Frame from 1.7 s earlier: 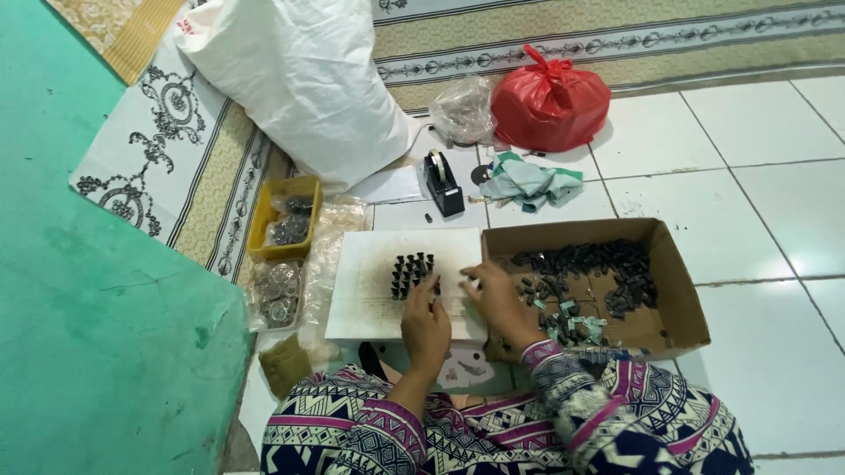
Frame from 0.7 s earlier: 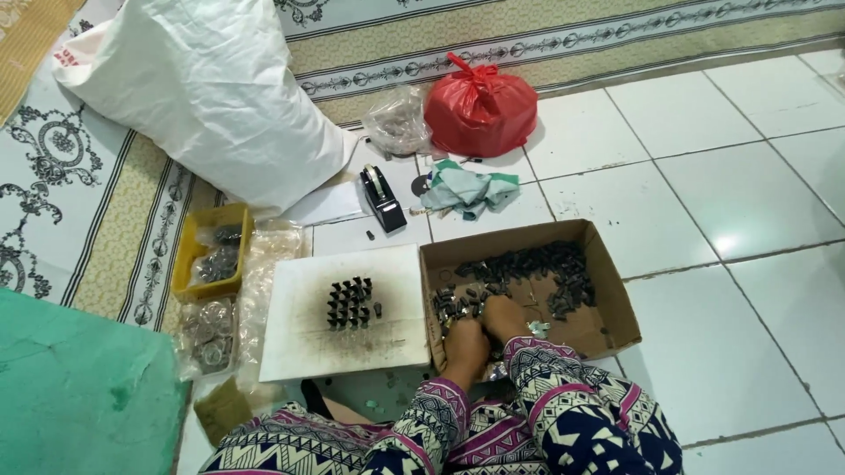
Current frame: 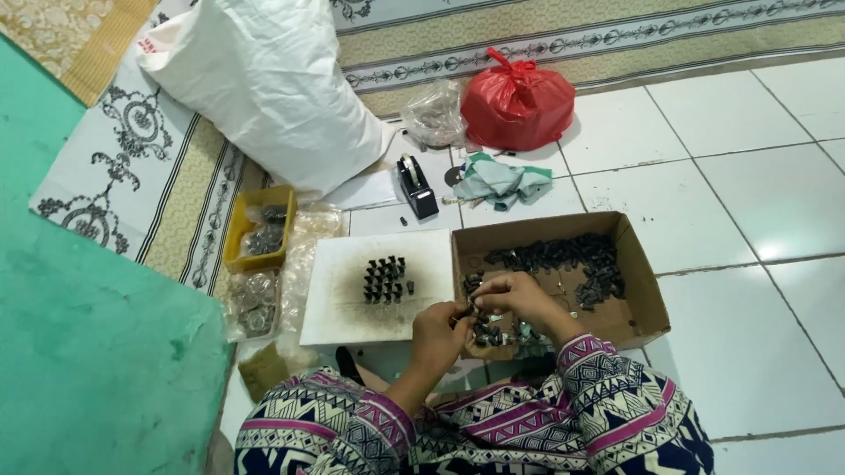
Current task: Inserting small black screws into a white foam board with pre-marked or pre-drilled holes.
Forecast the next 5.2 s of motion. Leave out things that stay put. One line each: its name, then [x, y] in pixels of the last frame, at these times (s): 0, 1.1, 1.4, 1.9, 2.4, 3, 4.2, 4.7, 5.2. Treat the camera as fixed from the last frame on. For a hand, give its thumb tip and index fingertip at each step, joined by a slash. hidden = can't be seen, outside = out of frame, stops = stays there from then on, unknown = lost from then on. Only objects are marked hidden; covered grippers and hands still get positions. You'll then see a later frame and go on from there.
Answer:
small black screw: [469, 307] hidden hidden [476, 293] [451, 318] [448, 310] [435, 312] [422, 282] [413, 282]
left hand: [465, 319]/[462, 309] [469, 316]/[467, 306] [469, 318]/[468, 307] [469, 316]/[466, 292] [447, 325]/[442, 319] [439, 325]/[437, 320] [428, 323]/[428, 315] [419, 319]/[409, 307] [423, 326]/[403, 302]
right hand: [478, 303]/[477, 297] [481, 315]/[478, 305] [482, 316]/[483, 307] [484, 302]/[484, 292] [458, 319]/[456, 318] [453, 310]/[449, 305] [435, 317]/[438, 310] [422, 282]/[420, 277] [411, 277]/[412, 274]

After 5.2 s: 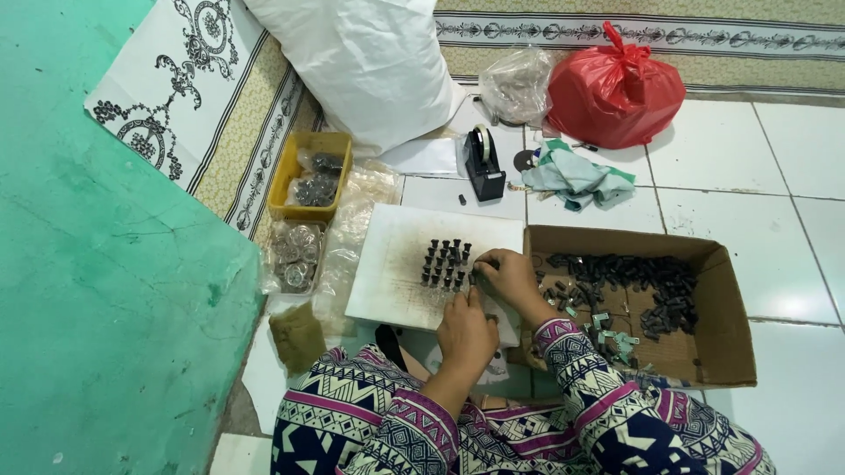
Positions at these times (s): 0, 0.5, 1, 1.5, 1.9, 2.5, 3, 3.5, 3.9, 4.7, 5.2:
small black screw: hidden hidden hidden hidden hidden hidden hidden hidden [598, 280] [596, 293] [550, 332]
left hand: [489, 322]/[471, 291] [492, 323]/[471, 291] [494, 323]/[474, 299] [492, 322]/[474, 299] [493, 321]/[476, 300] [548, 338]/[546, 329] [594, 327]/[592, 316] [581, 291]/[581, 279] [595, 313]/[595, 303] [578, 354]/[582, 341] [553, 344]/[552, 330]
right hand: [481, 265]/[481, 262] [480, 269]/[480, 267] [483, 270]/[484, 268] [484, 268]/[484, 263] [482, 274]/[478, 265] [619, 290]/[617, 275] [638, 306]/[638, 302] [602, 280]/[602, 274] [598, 290]/[596, 281] [594, 309]/[595, 300] [557, 333]/[556, 316]

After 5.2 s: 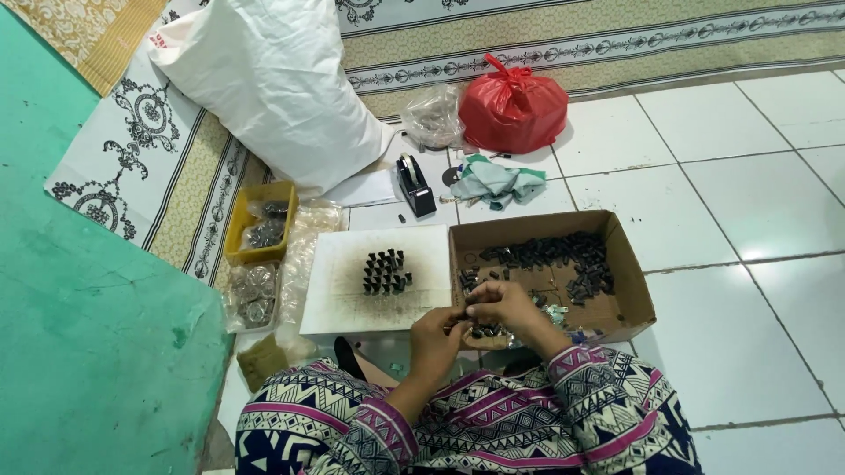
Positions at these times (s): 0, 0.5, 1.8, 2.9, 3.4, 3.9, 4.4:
small black screw: [463, 314] [456, 313] [462, 314] [463, 315] [464, 317] [449, 303] [419, 263]
left hand: [465, 323]/[462, 311] [452, 318]/[447, 312] [456, 319]/[458, 314] [456, 321]/[454, 316] [452, 321]/[451, 316] [441, 310]/[440, 304] [395, 265]/[392, 250]
right hand: [470, 314]/[470, 299] [465, 310]/[466, 291] [468, 316]/[464, 301] [468, 319]/[462, 301] [464, 319]/[463, 307] [449, 305]/[448, 296] [421, 263]/[419, 256]

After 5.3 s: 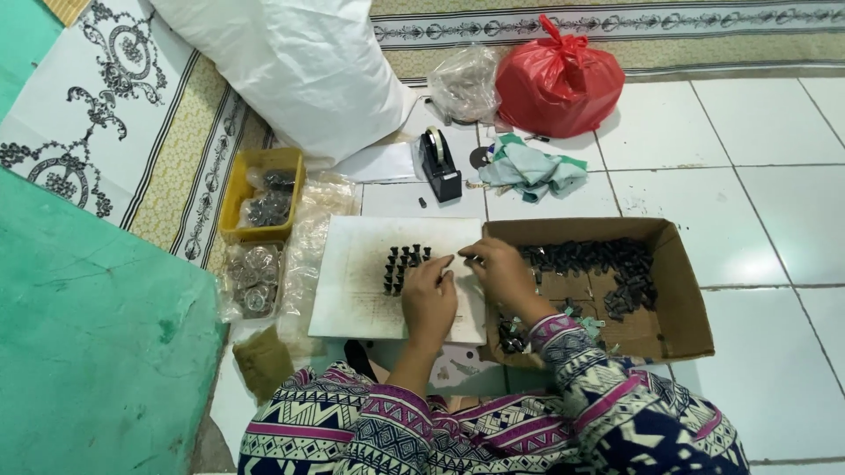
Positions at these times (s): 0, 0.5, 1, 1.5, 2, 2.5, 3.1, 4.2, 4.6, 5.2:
small black screw: hidden hidden hidden [508, 268] [461, 318] [461, 313] [460, 322] [441, 259] stops
left hand: [446, 273]/[452, 259] [536, 295]/[540, 286] [531, 288]/[530, 277] [516, 281]/[510, 272] [464, 330]/[456, 323] [458, 323]/[454, 313] [456, 330]/[457, 321] [429, 260]/[436, 241] [431, 263]/[438, 244] [522, 305]/[531, 292]
right hand: [472, 267]/[465, 257] [552, 278]/[552, 273] [536, 272]/[542, 271] [520, 275]/[518, 263] [468, 321]/[467, 315] [470, 313]/[467, 310] [471, 324]/[466, 316] [449, 260]/[445, 254] [461, 260]/[451, 254] [575, 288]/[569, 279]

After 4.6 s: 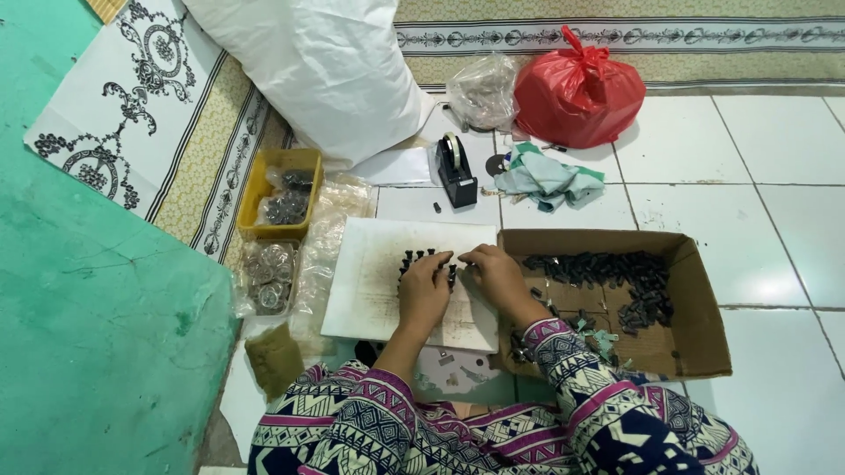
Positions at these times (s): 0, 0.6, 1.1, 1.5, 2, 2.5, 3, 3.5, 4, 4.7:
small black screw: hidden hidden hidden hidden [547, 292] [515, 313] [497, 340] [498, 329] [495, 342] [481, 297]
left hand: [443, 271]/[450, 253] [533, 318]/[543, 305] [552, 308]/[555, 292] [541, 313]/[545, 297] [556, 299]/[544, 288] [521, 323]/[519, 311] [498, 352]/[502, 344] [496, 341]/[495, 333] [494, 354]/[495, 345] [476, 309]/[480, 298]
right hand: [472, 269]/[463, 263] [588, 302]/[582, 293] [591, 279]/[583, 269] [572, 276]/[570, 266] [554, 294]/[552, 291] [525, 312]/[524, 307] [506, 340]/[502, 338] [510, 331]/[509, 325] [504, 346]/[502, 344] [488, 307]/[489, 296]

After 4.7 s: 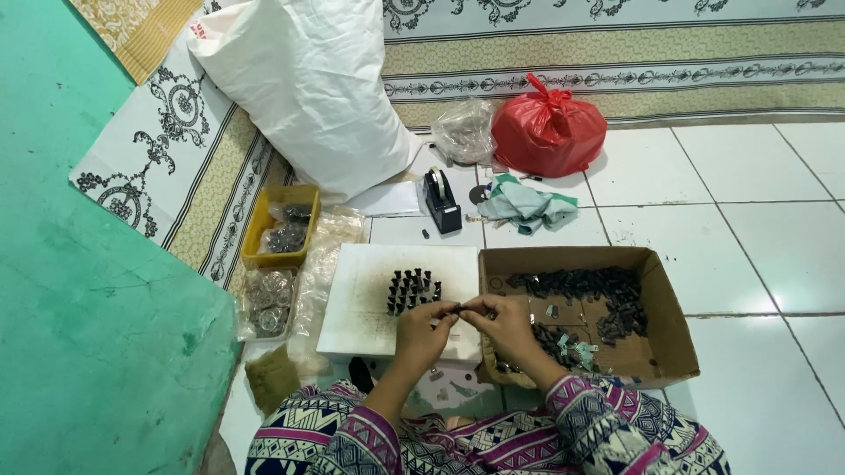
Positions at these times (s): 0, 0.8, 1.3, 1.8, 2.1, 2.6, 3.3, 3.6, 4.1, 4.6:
small black screw: [458, 309] [441, 276] stops
small black screw: hidden hidden hidden hidden hidden [537, 317] [484, 343] [483, 335] [480, 333] [482, 343]
left hand: [453, 319]/[456, 308] [436, 285]/[441, 259] [468, 299]/[475, 283] [533, 341]/[538, 333] [536, 350]/[535, 341] [534, 325]/[543, 314] [479, 350]/[475, 344] [482, 344]/[479, 337] [475, 343]/[473, 333] [476, 349]/[478, 342]
right hand: [463, 316]/[464, 307] [448, 279]/[446, 274] [509, 286]/[504, 274] [566, 334]/[569, 335] [559, 333]/[559, 334] [537, 327]/[539, 320] [491, 343]/[490, 347] [494, 333]/[489, 329] [491, 330]/[486, 325] [490, 339]/[487, 337]

